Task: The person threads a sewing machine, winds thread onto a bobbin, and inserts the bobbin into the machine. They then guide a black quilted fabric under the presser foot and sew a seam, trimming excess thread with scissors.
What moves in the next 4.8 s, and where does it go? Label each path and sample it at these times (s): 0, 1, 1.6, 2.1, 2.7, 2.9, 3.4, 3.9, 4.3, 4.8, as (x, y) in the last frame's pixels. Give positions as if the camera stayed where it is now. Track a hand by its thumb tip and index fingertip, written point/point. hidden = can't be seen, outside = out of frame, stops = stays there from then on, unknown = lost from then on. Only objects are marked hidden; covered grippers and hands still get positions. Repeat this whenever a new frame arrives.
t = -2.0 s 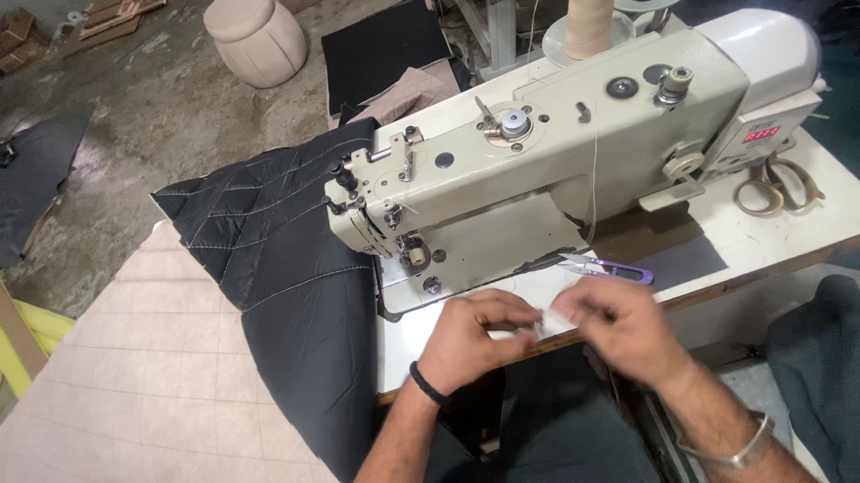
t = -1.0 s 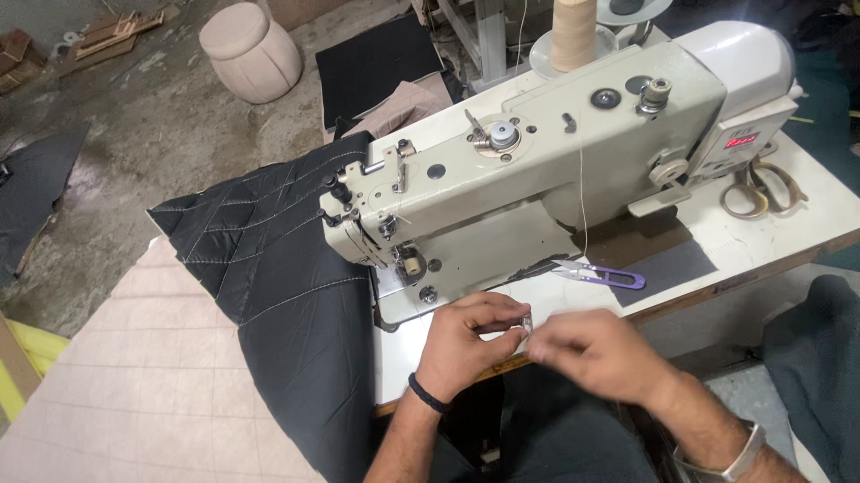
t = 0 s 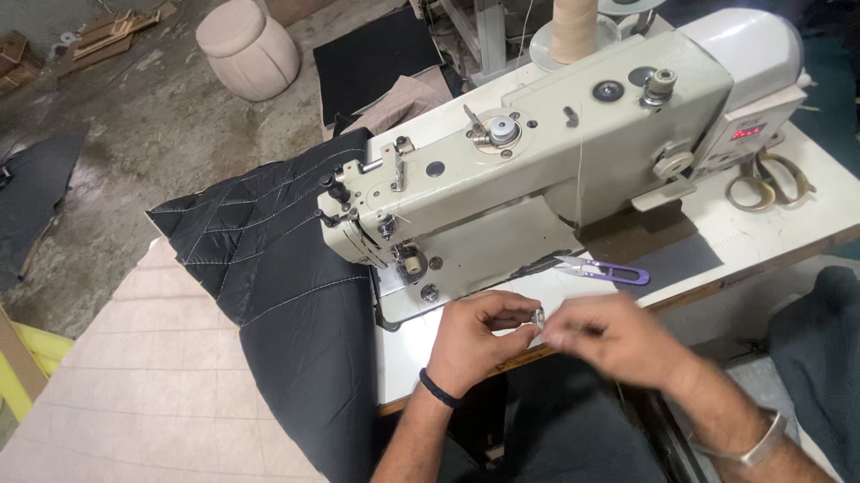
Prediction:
metal bobbin with cream thread: (537, 318) (553, 344) (570, 332) (572, 334) (607, 323) (667, 287) (781, 267) outside (784, 72) (793, 77)
cream thread strand: (579, 215) (554, 232) (560, 215) (574, 212) (586, 214) (614, 197) (698, 198) outside (825, 23) (829, 26)
left hand: (534, 330)/(533, 307) (543, 357)/(548, 331) (559, 345)/(564, 318) (566, 352)/(568, 324) (595, 342)/(603, 314) (662, 298)/(672, 265) (794, 298)/(794, 258) outside outside outside
right hand: (549, 336)/(548, 333) (569, 303)/(564, 304) (576, 306)/(569, 305) (587, 306)/(583, 303) (621, 306)/(614, 306) (668, 295)/(657, 257) (844, 255)/(833, 224) outside (798, 70)/(800, 66) (807, 82)/(794, 75)

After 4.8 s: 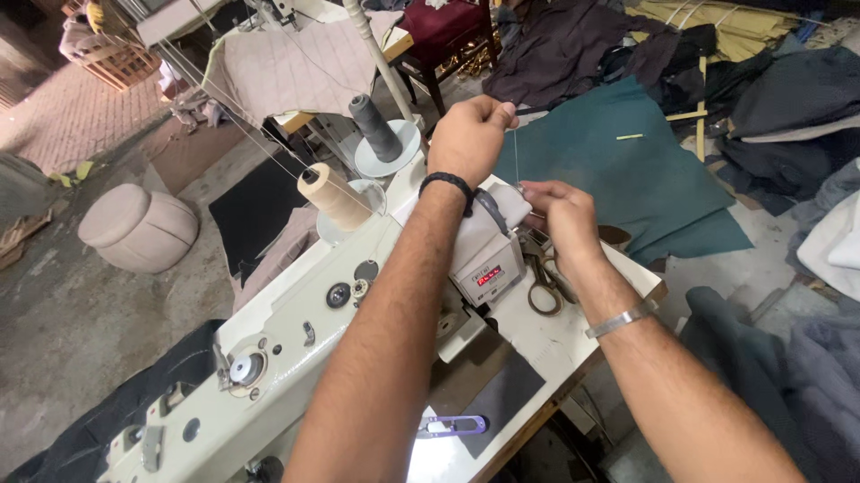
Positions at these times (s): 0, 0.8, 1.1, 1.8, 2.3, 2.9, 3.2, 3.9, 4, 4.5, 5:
left hand: (508, 104)/(508, 121) (491, 109)/(490, 116) (491, 107)/(492, 114) (497, 148)/(495, 154) (495, 147)/(496, 155) (495, 158)/(493, 158) (494, 160)/(492, 161) (496, 158)/(491, 154) stops
right hand: (530, 192)/(521, 186) (521, 210)/(526, 203) stops

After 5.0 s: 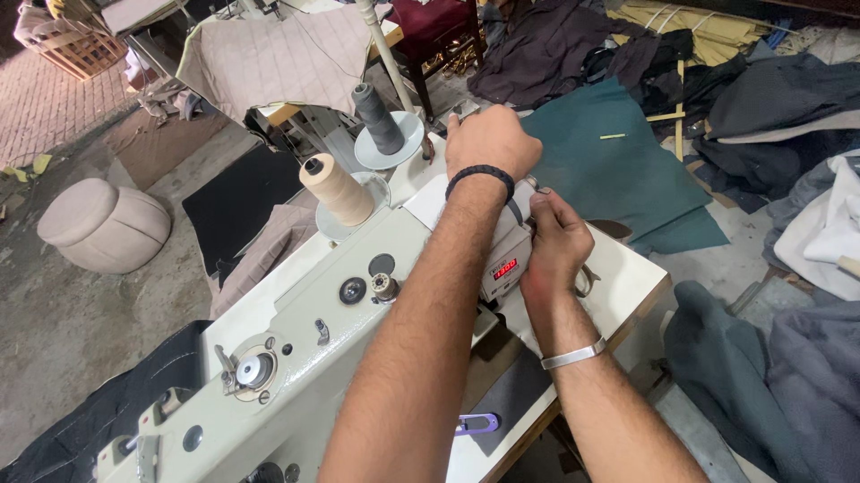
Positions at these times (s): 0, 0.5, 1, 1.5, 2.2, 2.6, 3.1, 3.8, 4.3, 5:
left hand: (516, 146)/(508, 140) (514, 147)/(509, 140) (515, 147)/(510, 140) (506, 139)/(499, 135) (500, 130)/(497, 134) (501, 135)/(498, 141) (507, 130)/(505, 135) (506, 133)/(509, 135) (507, 137)/(508, 137) (509, 140)/(501, 140)

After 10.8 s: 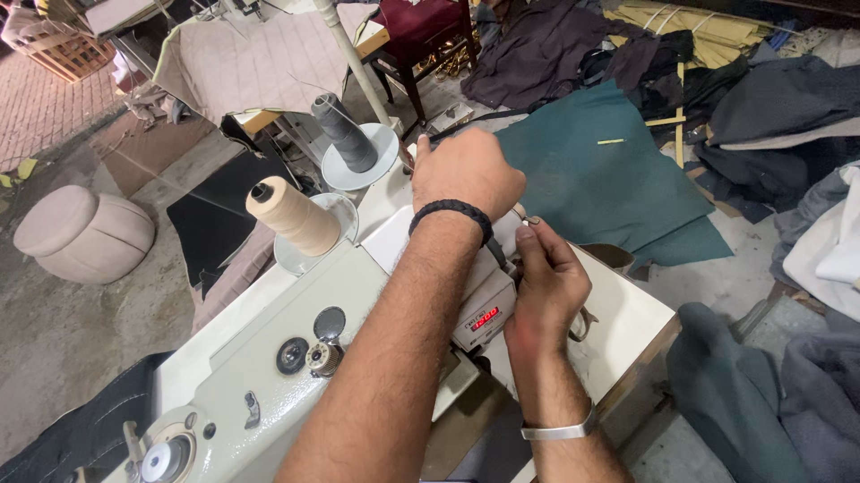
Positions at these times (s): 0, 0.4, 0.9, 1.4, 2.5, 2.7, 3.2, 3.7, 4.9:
metal bobbin with cream thread: (519, 211) (520, 209) (520, 204) (546, 177) outside outside outside outside outside
purple thread snips: (439, 476) (439, 476) (439, 476) (439, 476) (439, 476) (402, 461) outside outside (128, 428)
left hand: (494, 179)/(487, 172) (495, 178)/(488, 171) (501, 180)/(490, 167) (503, 157)/(491, 142) outside outside outside outside outside
right hand: (527, 232)/(528, 220) (525, 231)/(528, 221) (518, 205)/(511, 210) (557, 177)/(544, 176) outside/(378, 477) outside/(393, 446) outside outside (152, 455)/(189, 406)

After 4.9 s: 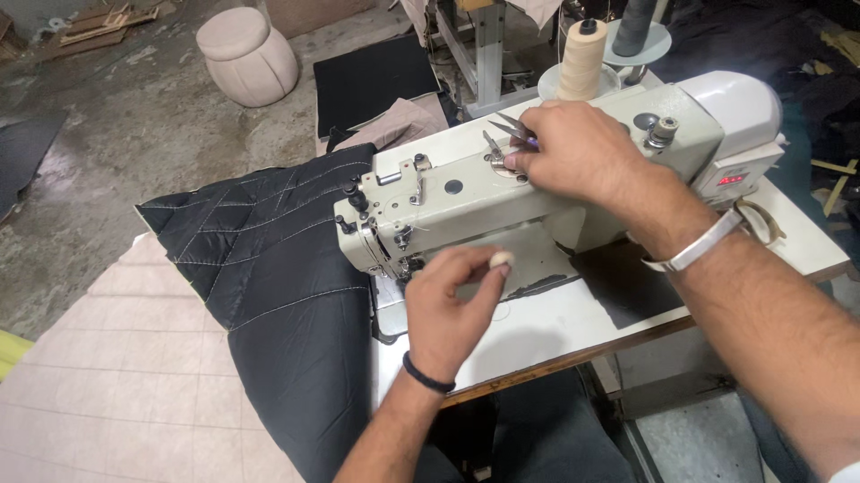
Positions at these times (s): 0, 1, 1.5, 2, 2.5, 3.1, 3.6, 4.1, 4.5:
metal bobbin with cream thread: (501, 260) hidden hidden (531, 160) stops
empty metal bobbin: hidden (573, 271) (559, 276) (538, 322) (520, 325) (523, 338) (549, 328) (554, 353) (537, 331)
purple thread snips: (519, 133) (624, 260) (609, 263) (581, 311) (558, 297) (567, 302) stops
cream thread strand: hidden hidden hidden hidden hidden (556, 199) (553, 241) (600, 234) (594, 237)
left hand: (502, 267)/(497, 249) (525, 174)/(524, 156) (520, 194)/(526, 172) (545, 336)/(533, 303) (528, 339)/(517, 316) (533, 352)/(523, 328) (554, 347)/(548, 310) (555, 373)/(550, 338) (537, 346)/(536, 313)
right hand: (510, 163)/(534, 146) (573, 285)/(573, 266) (560, 289)/(561, 271) (547, 316)/(534, 313) (549, 311)/(557, 288) (544, 222)/(546, 226) (551, 296)/(548, 295) (574, 331)/(566, 320) (566, 351)/(562, 341)

